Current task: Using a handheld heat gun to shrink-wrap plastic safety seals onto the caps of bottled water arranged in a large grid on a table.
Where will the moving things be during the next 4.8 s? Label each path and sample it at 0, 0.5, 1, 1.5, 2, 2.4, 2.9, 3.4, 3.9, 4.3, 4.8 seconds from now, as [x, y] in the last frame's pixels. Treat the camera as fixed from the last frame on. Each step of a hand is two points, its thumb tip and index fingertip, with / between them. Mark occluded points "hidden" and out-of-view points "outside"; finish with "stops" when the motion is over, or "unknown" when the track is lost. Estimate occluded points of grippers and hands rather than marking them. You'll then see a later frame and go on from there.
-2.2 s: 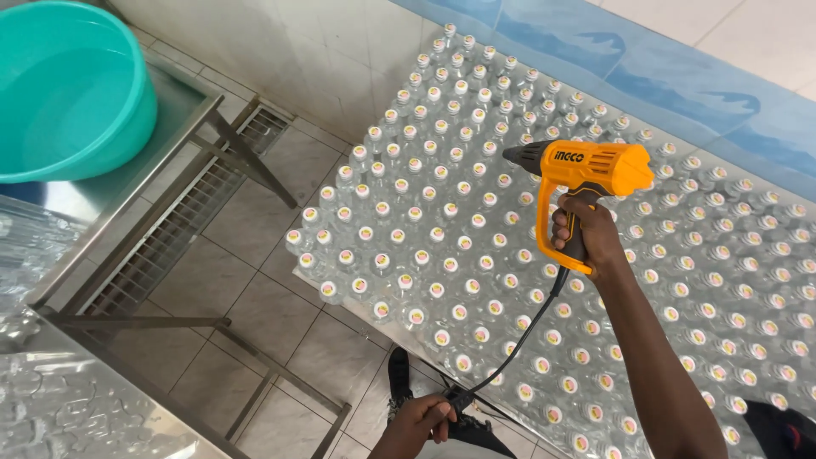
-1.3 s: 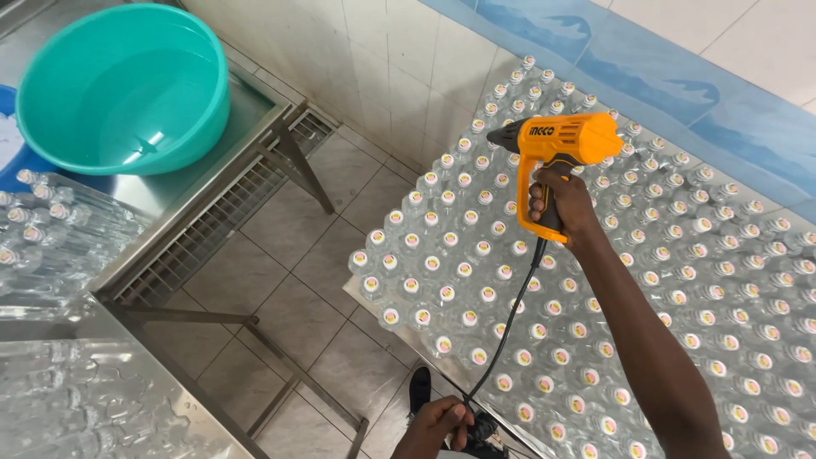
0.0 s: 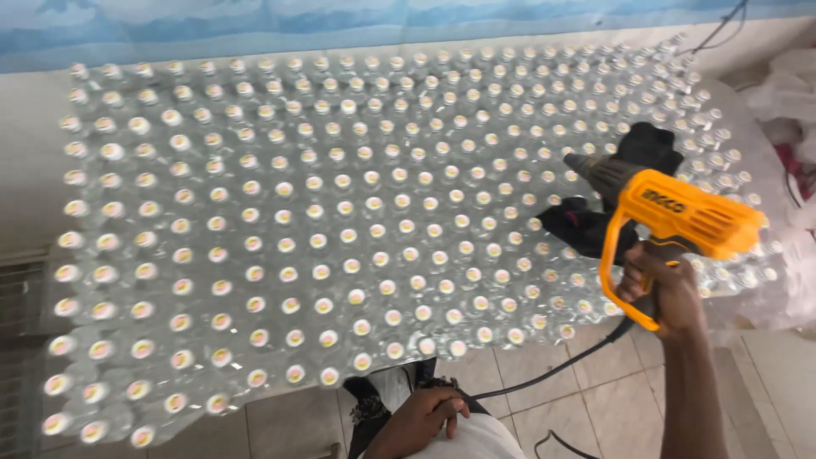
orange INGCO heat gun: [666, 214] [599, 198] [545, 187] [477, 187] [400, 182] [346, 183] [261, 182] [148, 193] [33, 197] [241, 109] [646, 195]
black power cord: [555, 370] [562, 344] [532, 340] [489, 341] [443, 336] [410, 337] [364, 332] [307, 347] [252, 348] [369, 325] [523, 376]
left hand: [462, 396]/[470, 419] [481, 384]/[493, 404] [458, 390]/[474, 405] [423, 401]/[441, 414] [386, 413]/[405, 423] [358, 419]/[379, 429] [321, 444]/[343, 452] outside/[309, 455] [259, 453]/[285, 449] [297, 440]/[323, 440] [412, 411]/[425, 430]
right hand: [631, 254]/[636, 259] [579, 242]/[584, 237] [534, 235]/[539, 232] [474, 236]/[479, 233] [406, 234]/[412, 231] [354, 236]/[369, 238] [276, 233]/[280, 228] [172, 246]/[179, 241] [70, 248]/[82, 248] [263, 189]/[282, 196] [633, 250]/[635, 260]

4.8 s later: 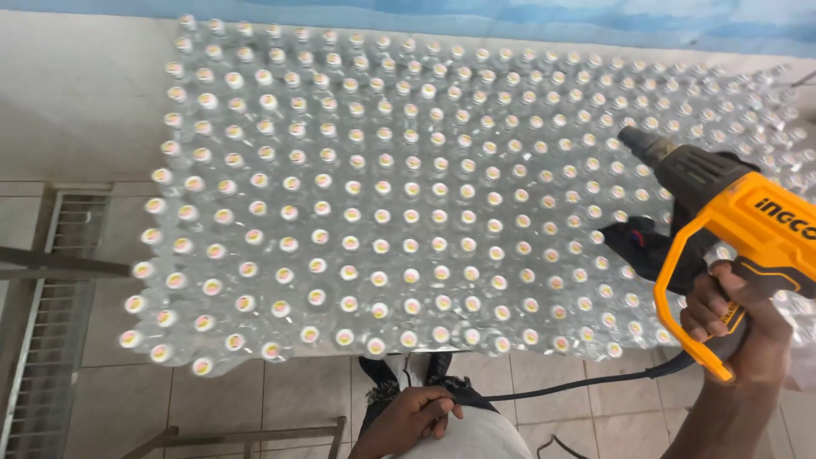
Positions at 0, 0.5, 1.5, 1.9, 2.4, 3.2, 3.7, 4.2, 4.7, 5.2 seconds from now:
orange INGCO heat gun: [752, 223] [589, 222] [162, 235] [296, 219] [480, 225] outside [695, 245] [654, 230] [586, 220] [501, 208]
black power cord: [571, 385] [527, 367] [367, 361] [415, 372] [530, 386] [691, 410] [617, 395] [598, 384] [552, 382] [495, 374]
left hand: [452, 396]/[462, 418] [453, 399]/[466, 415] [342, 411]/[358, 420] [380, 399]/[394, 413] [477, 404]/[485, 423] [594, 425]/[601, 448] [538, 414]/[547, 434] [520, 414]/[532, 432] [477, 421]/[492, 436] [423, 429]/[441, 442]
right hand: [725, 278]/[724, 289] [561, 264]/[570, 262] [211, 269]/[215, 257] [330, 259]/[333, 250] [498, 273]/[502, 245] [813, 315]/[808, 315] [675, 279]/[670, 275] [638, 268]/[632, 262] [570, 263]/[569, 258] [491, 254]/[493, 246]

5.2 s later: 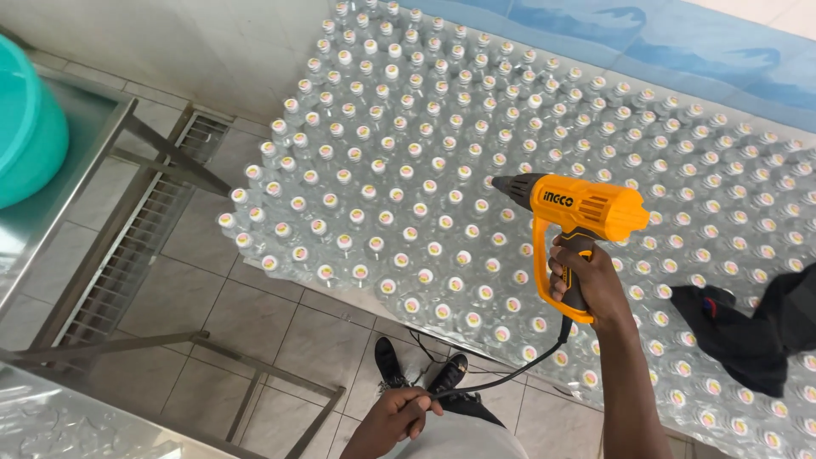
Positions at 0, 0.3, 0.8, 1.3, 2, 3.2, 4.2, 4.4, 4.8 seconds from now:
orange INGCO heat gun: [576, 212] [519, 190] [441, 146] [367, 118] [295, 71] [810, 398] [642, 290] [614, 273] [643, 282]
black power cord: [514, 374] [479, 356] [435, 321] [394, 302] [357, 276] outside [541, 420] [526, 409] [537, 421]
left hand: [429, 394]/[441, 415] [397, 383]/[411, 404] [360, 365]/[376, 383] [330, 359]/[350, 374] [320, 351]/[340, 359] [529, 446]/outside [446, 413]/[457, 432] [432, 409]/[444, 429] [438, 412]/[449, 433]
right hand: [552, 252]/[556, 246] [501, 233]/[504, 228] [426, 191]/[432, 185] [359, 162]/[365, 161] [292, 117]/[297, 115] [773, 428]/[765, 418] [615, 326]/[614, 321] [588, 310]/[588, 306] [614, 322]/[616, 316]

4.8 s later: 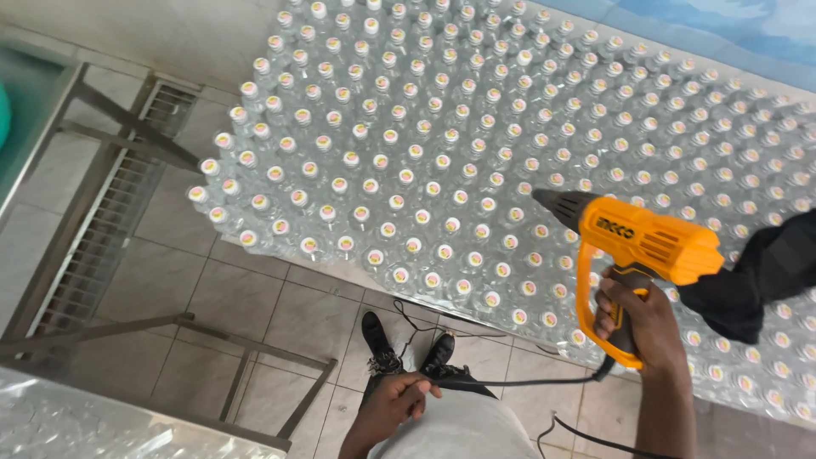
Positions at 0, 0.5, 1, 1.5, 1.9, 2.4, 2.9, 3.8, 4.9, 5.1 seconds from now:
orange INGCO heat gun: [631, 242] [654, 266] [667, 268] [529, 195] [477, 171] [391, 135] [308, 99] [486, 58] [742, 356] [726, 346]
black power cord: [525, 382] [539, 392] [543, 395] [476, 352] [443, 333] [402, 310] [370, 288] [432, 280] [614, 458] [604, 452]
left hand: [428, 380]/[440, 398] [444, 380]/[455, 398] [448, 385]/[459, 404] [392, 375]/[406, 391] [359, 363]/[375, 378] [324, 356]/[343, 368] [306, 351]/[325, 359] [359, 346]/[377, 361] [523, 448]/outside [513, 447]/outside
right hand: [602, 284]/[604, 277] [623, 305]/[626, 300] [629, 304]/[634, 299] [508, 240]/[511, 235] [458, 218]/[463, 213] [379, 183]/[386, 180] [305, 154]/[312, 151] [465, 206]/[464, 137] [705, 397]/[703, 392] [690, 387]/[687, 379]

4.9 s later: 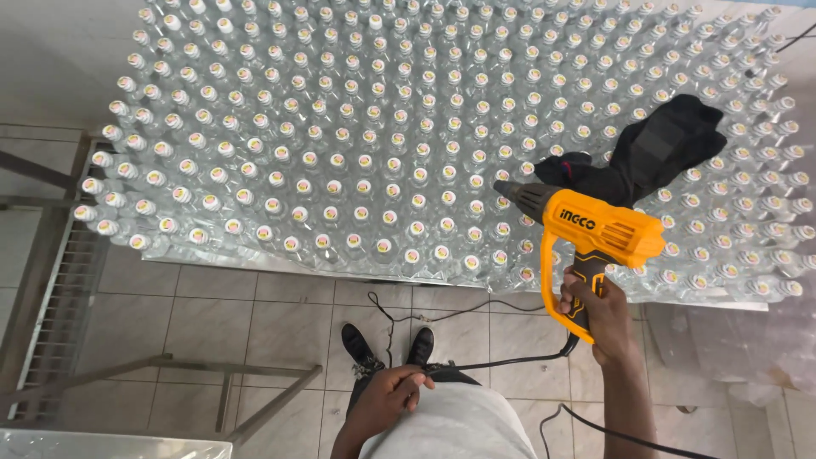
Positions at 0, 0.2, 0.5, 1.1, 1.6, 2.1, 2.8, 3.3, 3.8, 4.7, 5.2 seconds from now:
orange INGCO heat gun: [588, 232] [570, 226] [536, 212] [463, 194] [380, 174] [301, 153] [177, 133] [103, 117] [131, 55] [773, 320] [618, 289]
black power cord: [507, 361] [496, 358] [471, 350] [426, 338] [379, 322] [325, 308] [259, 293] [228, 280] [258, 266] [517, 345] [519, 374]
left hand: [421, 373]/[434, 390] [410, 373]/[424, 389] [389, 373]/[403, 387] [343, 370]/[362, 384] [306, 373]/[327, 382] [257, 371]/[281, 380] [209, 369]/[236, 371] [196, 366]/[222, 368] [219, 357]/[242, 361] [433, 373]/[441, 389] [449, 387]/[459, 403]
right hand: [566, 279]/[566, 276] [549, 272]/[548, 268] [518, 265]/[520, 259] [451, 250]/[454, 244] [379, 230]/[382, 229] [308, 211]/[312, 207] [197, 194]/[200, 189] [129, 175]/[135, 174] [158, 156]/[166, 124] [640, 390]/[661, 352] [572, 376]/[581, 361]

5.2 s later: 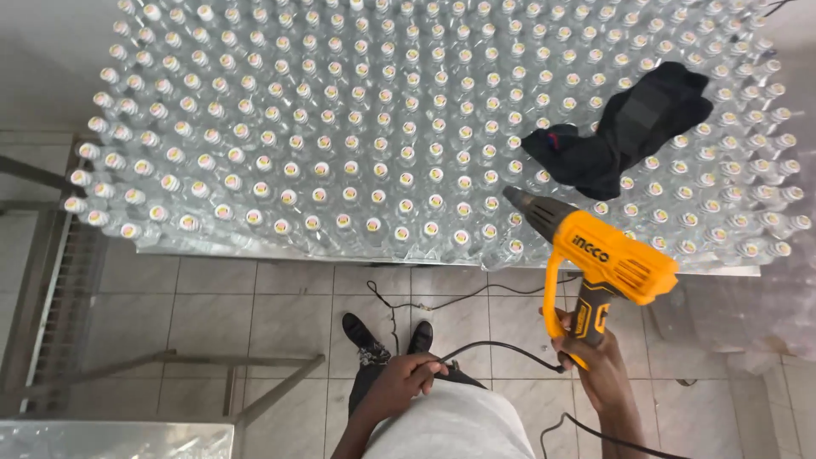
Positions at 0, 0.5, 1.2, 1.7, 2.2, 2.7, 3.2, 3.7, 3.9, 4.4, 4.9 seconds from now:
orange INGCO heat gun: [599, 256] [546, 233] [461, 215] [380, 193] [302, 180] [228, 166] [162, 160] [92, 142] [70, 131] [301, 111] [516, 260]
black power cord: [505, 346] [476, 336] [412, 329] [356, 317] [309, 308] [272, 300] [242, 300] [216, 295] [212, 292] [331, 297] [436, 333]
left hand: [437, 361]/[447, 376] [413, 366]/[426, 377] [348, 368]/[366, 378] [300, 371]/[321, 377] [265, 369]/[288, 374] [239, 374]/[262, 374] [226, 376]/[247, 374] [215, 372]/[238, 369] [215, 371]/[239, 368] [270, 351]/[290, 355] [224, 257]/[245, 254]
right hand: [556, 344]/[564, 329] [522, 322]/[527, 308] [448, 308]/[451, 292] [380, 287]/[383, 273] [312, 272]/[315, 259] [251, 257]/[255, 242] [197, 251]/[200, 235] [142, 233]/[145, 219] [125, 217]/[129, 205] [310, 250]/[306, 224] [524, 288]/[490, 260]

